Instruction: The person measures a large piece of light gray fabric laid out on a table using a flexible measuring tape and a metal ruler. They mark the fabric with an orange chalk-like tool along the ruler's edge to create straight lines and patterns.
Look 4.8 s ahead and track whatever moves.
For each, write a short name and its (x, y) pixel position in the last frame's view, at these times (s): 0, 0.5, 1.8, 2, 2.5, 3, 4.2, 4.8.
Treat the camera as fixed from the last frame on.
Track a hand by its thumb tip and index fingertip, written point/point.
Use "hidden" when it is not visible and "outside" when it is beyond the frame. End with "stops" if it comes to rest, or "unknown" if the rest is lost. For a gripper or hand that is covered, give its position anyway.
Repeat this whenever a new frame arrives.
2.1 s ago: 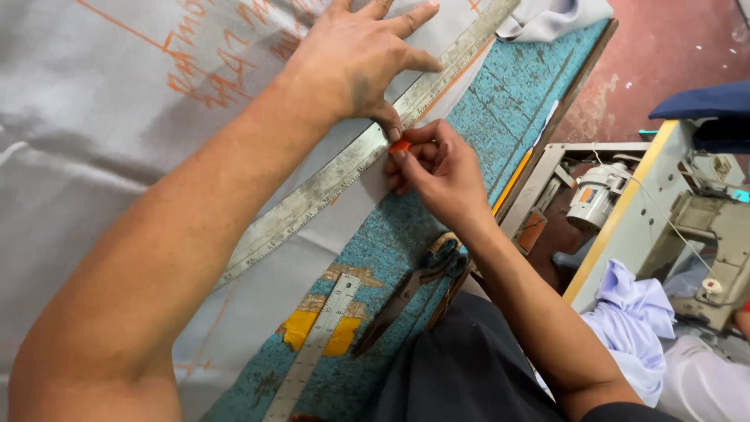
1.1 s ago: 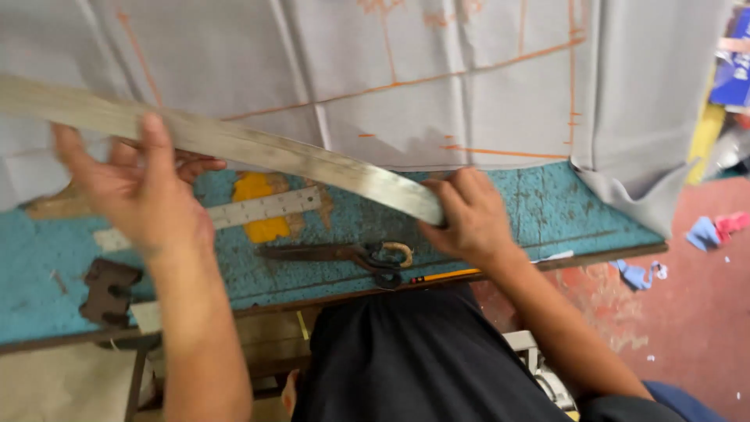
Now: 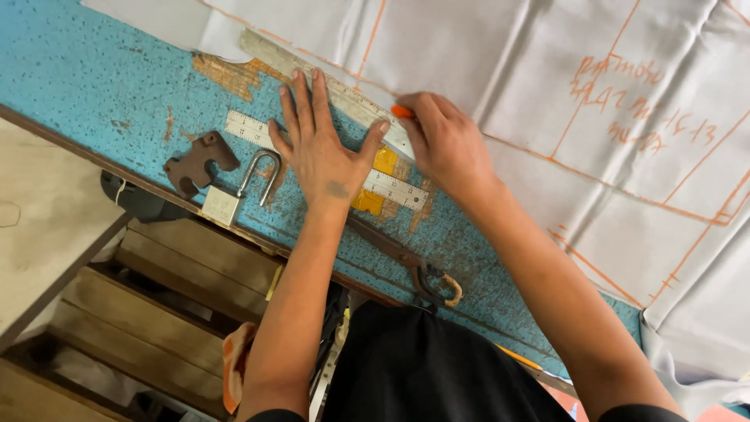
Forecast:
long curved metal ruler: (408, 143) (394, 133) (425, 151) (433, 157) (448, 168) (432, 157) (414, 151) (413, 152)
orange tailor's chalk: (402, 111) hidden hidden hidden (532, 195) hidden hidden hidden
left hand: (386, 126)/(316, 73) (397, 131)/(315, 73) (426, 145)/(344, 82) (443, 156)/(365, 95) (442, 157)/(366, 97) (443, 158)/(366, 98) (495, 195)/(431, 128) (496, 195)/(428, 128)
right hand: (403, 117)/(402, 109) (376, 96)/(365, 99) (582, 312)/(616, 298) (586, 311)/(620, 296) (533, 201)/(528, 190) (457, 143)/(462, 152) (596, 319)/(618, 307) (595, 319)/(615, 307)

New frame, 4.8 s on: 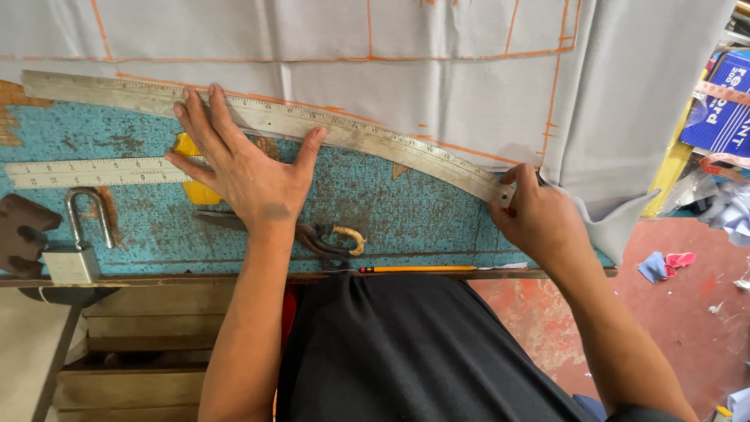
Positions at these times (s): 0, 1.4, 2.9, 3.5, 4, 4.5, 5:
long curved metal ruler: (275, 117) (298, 124) (285, 164) stops
orange tailor's chalk: hidden hidden (571, 231) hidden hidden (602, 162) hidden
pink measuring tape: (723, 94) (723, 94) (723, 94) outside outside (693, 93) (635, 117)
left hand: (321, 128)/(211, 88) (345, 132)/(233, 92) unknown
right hand: (500, 204)/(513, 183) (373, 121)/(366, 120) (601, 201)/(577, 209) outside outside (606, 127)/(573, 156) (497, 143)/(511, 117)

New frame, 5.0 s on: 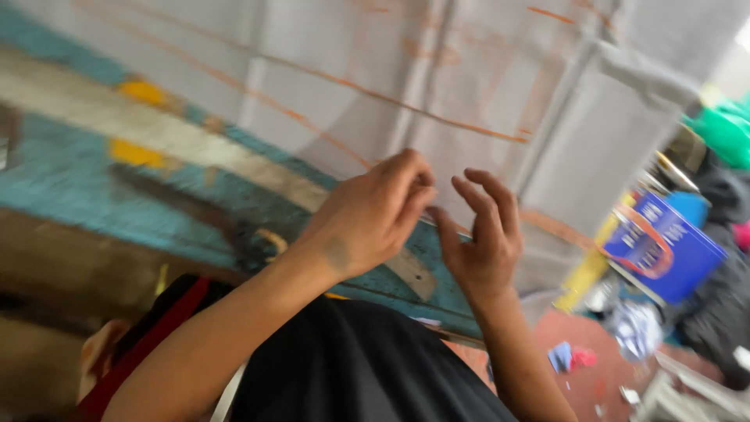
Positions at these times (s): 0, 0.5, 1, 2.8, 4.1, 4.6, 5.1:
pink measuring tape: (551, 225) (416, 156) (431, 143) (471, 139) (429, 206) (430, 211) (426, 214)
left hand: (428, 192)/(425, 184) (228, 53)/(230, 60) (125, 26)/outside (149, 31)/outside (160, 51)/(142, 77) unknown
right hand: (435, 205)/(453, 187) (451, 176)/(457, 178) (467, 167)/(472, 169) (526, 166)/(537, 172) (485, 235)/(490, 236) (474, 242)/(487, 238) (468, 245)/(483, 238)

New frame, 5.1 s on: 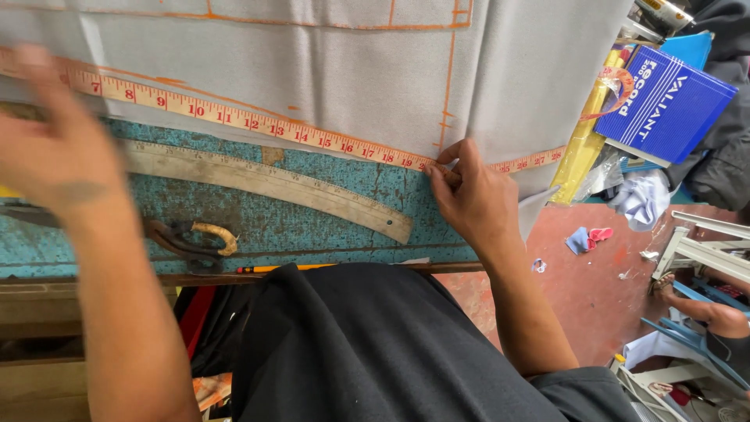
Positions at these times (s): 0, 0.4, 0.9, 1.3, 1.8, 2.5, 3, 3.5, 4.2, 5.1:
orange tailor's chalk: hidden hidden (453, 162) (433, 155) hidden hidden hidden hidden hidden (445, 239)
pink measuring tape: (375, 152) (378, 150) (348, 165) stops
short straight metal ruler: hidden (6, 158) (6, 158) (6, 158) (6, 158) (6, 158) outside outside (158, 10) (450, 18)
right hand: (433, 173)/(446, 161) (436, 171)/(462, 148) (445, 165)/(446, 148) (432, 157)/(443, 156) (429, 190)/(432, 198) (360, 221)/(376, 196) (360, 223)/(383, 203) (359, 227)/(383, 205) (354, 225)/(380, 204) (443, 246)/(436, 226)

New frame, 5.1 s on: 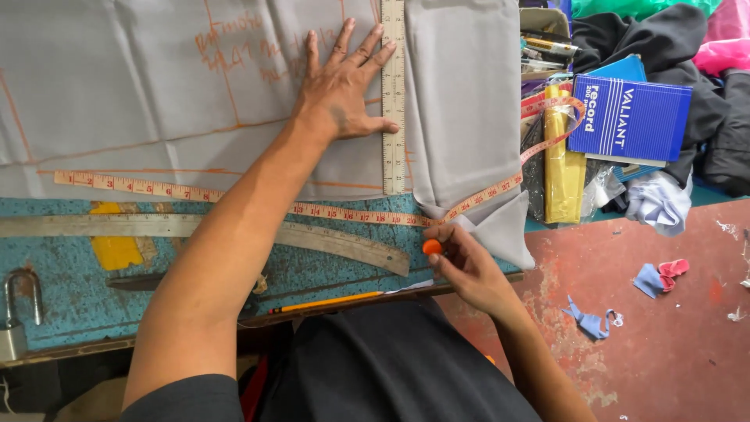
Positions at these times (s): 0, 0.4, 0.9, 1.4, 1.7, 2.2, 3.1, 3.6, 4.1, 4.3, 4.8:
orange tailor's chalk: (432, 247) (429, 144) (419, 201) (410, 254) (411, 254) (402, 198) outside outside outside outside hidden
short straight metal ruler: (394, 94) (393, 100) (388, 101) (384, 99) (381, 98) (381, 93) outside outside outside stops
cut gray fabric panel with orange writing: (129, 64) (129, 64) (129, 64) (129, 64) (129, 64) (129, 64) (129, 64) outside (25, 16) (29, 28) (48, 49)
right hand: (431, 252)/(424, 239) (432, 140)/(432, 140) (412, 45)/(423, 59) (414, 259)/(411, 254) (415, 258)/(415, 256) (405, 199)/(397, 193) outside outside outside outside outside

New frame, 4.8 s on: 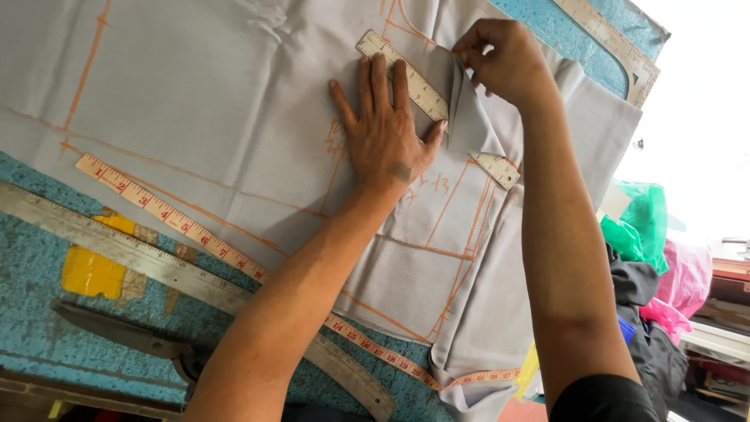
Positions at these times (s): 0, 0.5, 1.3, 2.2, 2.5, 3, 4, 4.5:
orange tailor's chalk: hidden hidden (539, 133) hidden hidden hidden hidden (478, 146)
short straight metal ruler: (436, 108) (433, 104) (438, 109) (471, 202) (487, 207) (445, 119) (454, 120) (455, 120)
cut gray fabric panel with orange writing: (205, 94) (200, 98) (214, 94) (225, 75) (248, 96) (151, 33) (170, 44) (170, 44)
left hand: (441, 124)/(397, 62) (442, 124)/(396, 61) (441, 112)/(407, 61) (467, 98)/(477, 97) (345, 59)/(355, 44) outside (443, 111)/(401, 58) (442, 111)/(397, 55)
right hand: (475, 58)/(460, 59) (449, 63)/(434, 64) (543, 124)/(540, 132) (533, 260)/(548, 261) (560, 276)/(563, 279) (510, 179)/(526, 173) (490, 214)/(505, 188) (481, 150)/(479, 125)

